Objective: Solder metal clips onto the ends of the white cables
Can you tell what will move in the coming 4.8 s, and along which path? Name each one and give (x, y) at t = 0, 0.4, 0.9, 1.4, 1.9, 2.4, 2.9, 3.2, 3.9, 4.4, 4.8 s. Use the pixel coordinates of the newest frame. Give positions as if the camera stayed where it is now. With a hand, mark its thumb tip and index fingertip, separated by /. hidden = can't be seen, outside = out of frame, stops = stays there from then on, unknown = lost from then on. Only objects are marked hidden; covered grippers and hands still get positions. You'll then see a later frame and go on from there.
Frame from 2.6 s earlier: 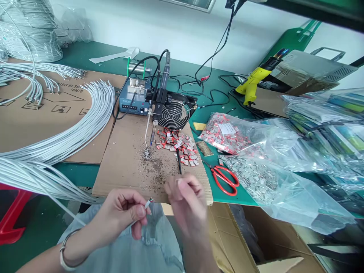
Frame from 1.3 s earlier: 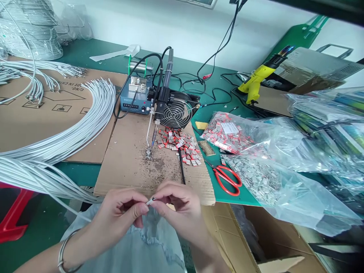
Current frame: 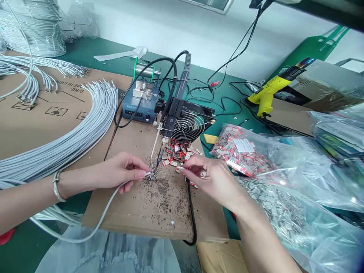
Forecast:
white cable: (98, 226) (102, 220) (107, 212) (108, 211) stops
small metal clip with red insert: (180, 168) (158, 176) (159, 171) stops
right hand: (181, 169)/(182, 172) (159, 175)/(157, 176) (157, 173)/(157, 170) (158, 171)/(157, 169) (160, 171)/(159, 170) stops

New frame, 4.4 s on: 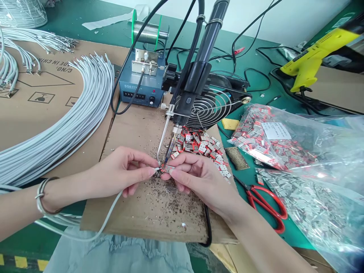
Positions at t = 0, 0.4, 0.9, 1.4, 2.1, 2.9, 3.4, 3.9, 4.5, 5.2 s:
small metal clip with red insert: (168, 168) (168, 168) (166, 169) (166, 170) (167, 169) (167, 171) (166, 170) (163, 178) (163, 181) (166, 172)
left hand: (156, 170)/(158, 171) (156, 170)/(157, 173) (156, 171)/(155, 173) (155, 172)/(151, 174) (156, 172)/(152, 175) (156, 172)/(153, 176) (155, 173)/(152, 176) (159, 178)/(156, 185) (160, 181)/(156, 187) (154, 172)/(151, 178)
right hand: (167, 171)/(168, 168) (168, 170)/(167, 167) (165, 170)/(168, 168) (165, 173)/(169, 170) (167, 172)/(170, 169) (167, 173)/(168, 171) (165, 173)/(167, 169) (167, 175)/(157, 176) (167, 180)/(158, 183) (161, 178)/(166, 171)

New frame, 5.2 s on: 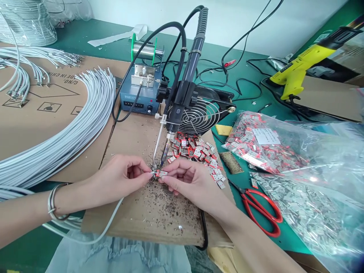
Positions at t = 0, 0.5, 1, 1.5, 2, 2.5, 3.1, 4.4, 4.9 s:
left hand: (152, 175)/(149, 182) (152, 176)/(151, 182) (153, 177)/(151, 183) (153, 176)/(151, 182) (153, 176)/(151, 181) (153, 177)/(150, 182) (152, 177)/(149, 183) (102, 220)/(106, 213) unknown

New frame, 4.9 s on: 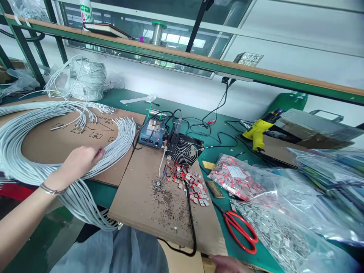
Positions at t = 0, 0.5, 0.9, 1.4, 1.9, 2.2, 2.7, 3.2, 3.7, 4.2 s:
white cable: hidden (101, 199) (99, 235) (103, 234) (101, 230) (101, 231) (103, 232) (99, 233) (95, 233) (103, 229)

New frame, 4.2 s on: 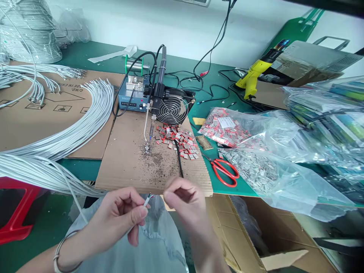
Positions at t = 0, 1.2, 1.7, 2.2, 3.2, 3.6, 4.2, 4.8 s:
white cable: (79, 209) (79, 202) (117, 197) (108, 188) (118, 172) stops
small metal clip with red insert: hidden hidden hidden (182, 147) (153, 144) stops
left hand: (149, 208)/(140, 216) (150, 196)/(141, 205) (132, 172)/(125, 181) (142, 152)/(142, 155) (148, 146)/(147, 152) stops
right hand: (163, 191)/(167, 197) (146, 192)/(149, 198) (184, 146)/(180, 146) (183, 149)/(180, 148) (150, 145)/(152, 145) stops

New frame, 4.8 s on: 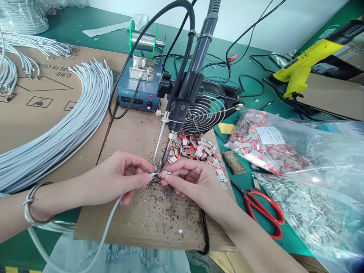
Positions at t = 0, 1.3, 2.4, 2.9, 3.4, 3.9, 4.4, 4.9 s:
white cable: (106, 231) (104, 233) (104, 237) stops
left hand: (155, 177)/(153, 180) (152, 178)/(151, 179) (150, 176)/(143, 182) (149, 178)/(145, 184) (148, 178)/(145, 183) (153, 177)/(147, 181) stops

